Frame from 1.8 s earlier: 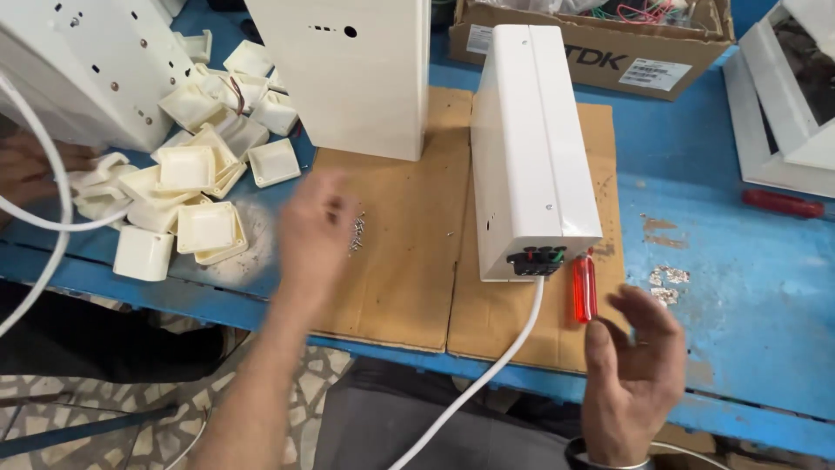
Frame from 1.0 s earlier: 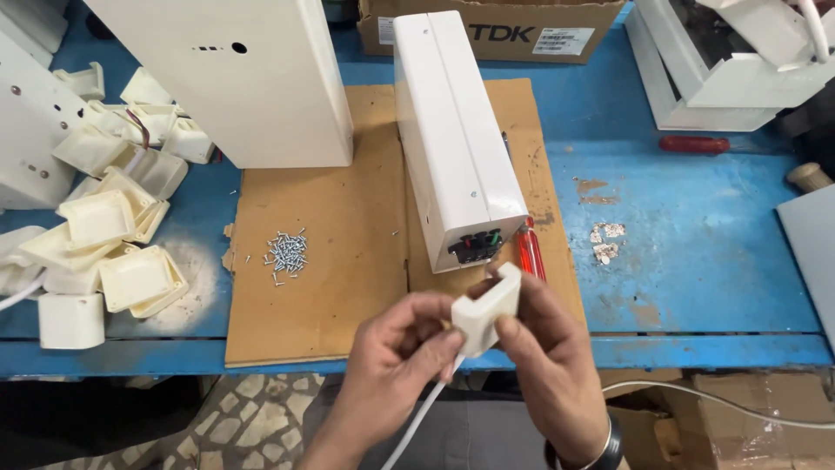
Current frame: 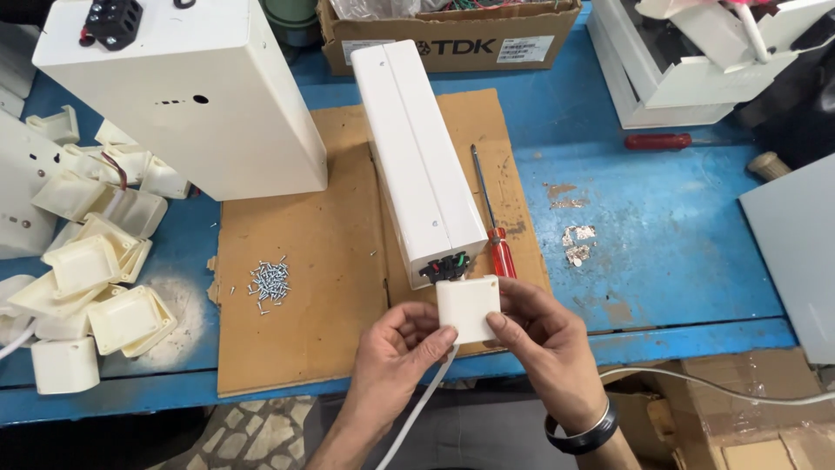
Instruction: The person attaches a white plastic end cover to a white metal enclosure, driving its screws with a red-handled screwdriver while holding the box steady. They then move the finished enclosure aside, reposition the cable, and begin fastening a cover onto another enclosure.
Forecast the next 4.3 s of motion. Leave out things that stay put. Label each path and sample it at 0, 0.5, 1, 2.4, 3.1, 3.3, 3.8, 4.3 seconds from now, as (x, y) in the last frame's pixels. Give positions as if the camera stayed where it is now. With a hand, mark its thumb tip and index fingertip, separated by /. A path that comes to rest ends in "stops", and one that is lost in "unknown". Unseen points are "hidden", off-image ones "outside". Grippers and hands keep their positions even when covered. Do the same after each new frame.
white plastic end cover: (468, 309) (499, 294) (487, 289) (454, 313) (422, 316) (401, 312) (409, 323) (407, 322)
left hand: (447, 331)/(443, 316) (419, 286)/(411, 292) (441, 285)/(386, 225) (449, 333)/(442, 298) (413, 332)/(417, 323) (379, 324)/(374, 312) (370, 269)/(369, 260) (374, 266)/(368, 258)
right hand: (497, 317)/(495, 281) (522, 303)/(517, 273) (509, 292)/(500, 265) (477, 339)/(477, 292) (436, 329)/(421, 309) (419, 318)/(401, 307) (427, 321)/(410, 310) (423, 323)/(409, 310)

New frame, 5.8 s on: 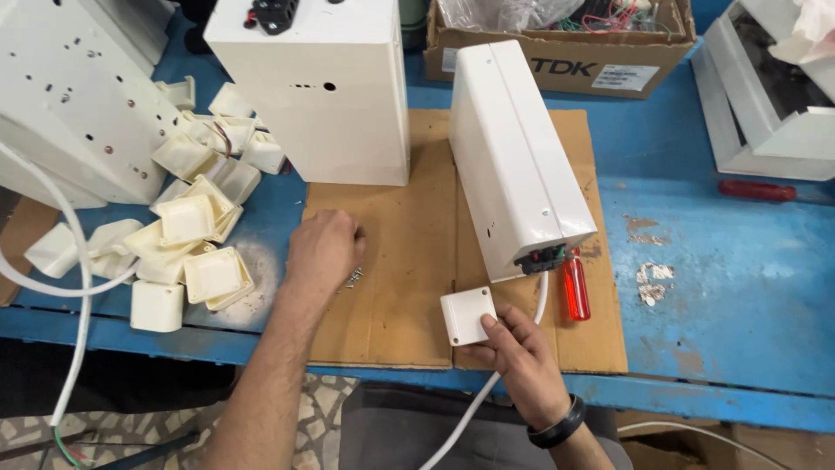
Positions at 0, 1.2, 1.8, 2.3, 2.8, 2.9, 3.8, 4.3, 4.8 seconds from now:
white plastic end cover: (468, 316) (483, 306) (499, 324) (529, 322) (532, 303) (535, 300) (549, 274) (551, 260) (551, 256)
red-handled screwdriver: (574, 274) (574, 274) (574, 274) (574, 274) (623, 324) (633, 385) (620, 414) (624, 403) (623, 400)
left hand: (355, 237)/(353, 237) (463, 338)/(466, 317) (486, 336)/(485, 324) (501, 301)/(527, 312) (515, 295)/(522, 298) (518, 294)/(527, 294) (556, 282)/(541, 268) (556, 266)/(544, 261) (538, 266)/(543, 261)
right hand: (491, 317)/(471, 306) (509, 311)/(487, 298) (518, 330)/(508, 316) (584, 300)/(594, 283) (647, 361)/(625, 341) (661, 424)/(650, 395) (645, 453)/(634, 427) (647, 442)/(638, 416) (635, 445)/(642, 430)

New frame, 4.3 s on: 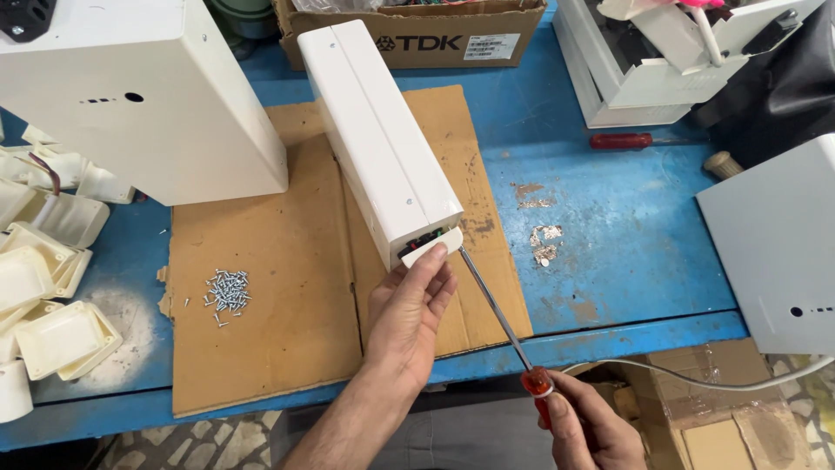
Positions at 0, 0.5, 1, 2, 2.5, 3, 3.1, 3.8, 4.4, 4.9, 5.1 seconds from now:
white plastic end cover: (433, 248) (430, 244) (431, 245) (428, 243) (428, 244) (431, 244) (430, 244) (427, 252) (420, 251) (411, 252) (410, 251)
red-handled screwdriver: (528, 367) (528, 363) (527, 365) (524, 360) (521, 365) (504, 399) (491, 406) (474, 383) (489, 376) stops
left hand: (435, 254)/(429, 250) (415, 259)/(426, 251) (411, 261)/(425, 253) (410, 259)/(423, 252) (408, 259)/(423, 252) (407, 257)/(424, 253) (406, 255)/(424, 253) (419, 266)/(428, 255) (418, 262)/(422, 249) (411, 267)/(415, 246) (406, 269)/(411, 246)
right hand: (551, 399)/(544, 375) (543, 403)/(548, 386) (552, 390)/(533, 388) (532, 389)/(522, 375) (539, 372)/(520, 368) (516, 413)/(501, 401) (500, 419)/(490, 405) (475, 402)/(484, 372) (494, 395)/(492, 367) (492, 392)/(485, 367) (492, 393)/(481, 369)

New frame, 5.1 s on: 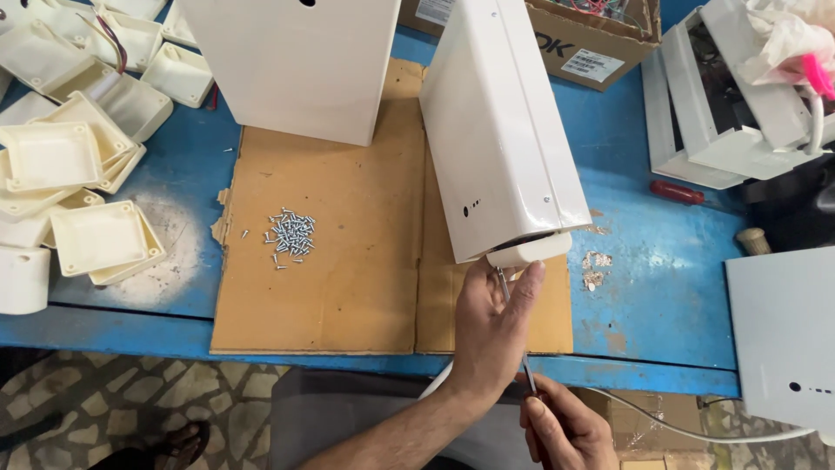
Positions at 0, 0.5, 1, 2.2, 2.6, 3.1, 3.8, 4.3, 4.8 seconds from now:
white plastic end cover: (530, 251) (562, 240) stops
red-handled screwdriver: (534, 392) (526, 406) (500, 399) (494, 389) (508, 386) (520, 384) (512, 386) (507, 385) (519, 385)
left hand: (535, 269)/(526, 245) (513, 298)/(531, 310) (512, 290)/(521, 302) (501, 275)/(506, 292) (553, 79)/(535, 56) (543, 30)/outside (537, 35)/outside stops
right hand: (533, 406)/(522, 379) (550, 416)/(511, 402) (524, 417)/(487, 418) (488, 417)/(499, 389) (517, 411)/(504, 386) (545, 396)/(521, 382) (534, 397)/(503, 398) (528, 401)/(490, 400) (535, 395)/(508, 398)

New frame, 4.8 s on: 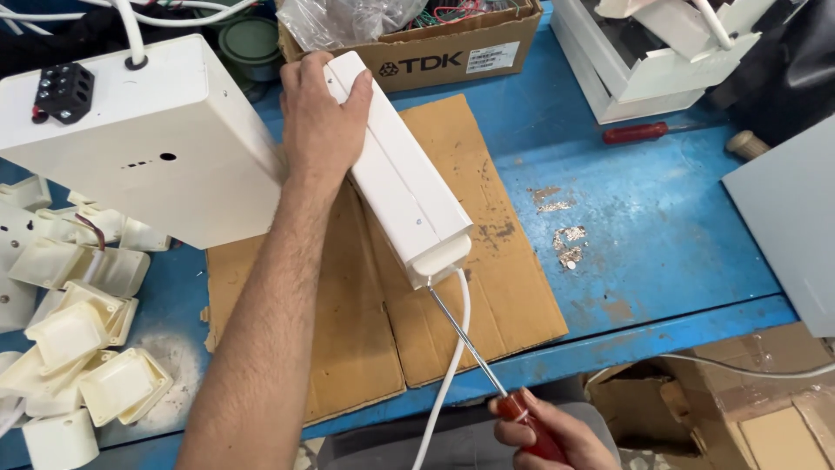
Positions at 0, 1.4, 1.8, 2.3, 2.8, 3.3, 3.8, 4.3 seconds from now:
red-handled screwdriver: (504, 394) (476, 378) (475, 384) (487, 368) (526, 365) (538, 370) stops
right hand: (520, 400)/(498, 410) (475, 359)/(456, 377) (467, 349)/(448, 367) (488, 388)/(470, 390) (521, 391)/(517, 348) (539, 403)/(544, 358) (571, 375)/(543, 368) (580, 382)/(544, 382)

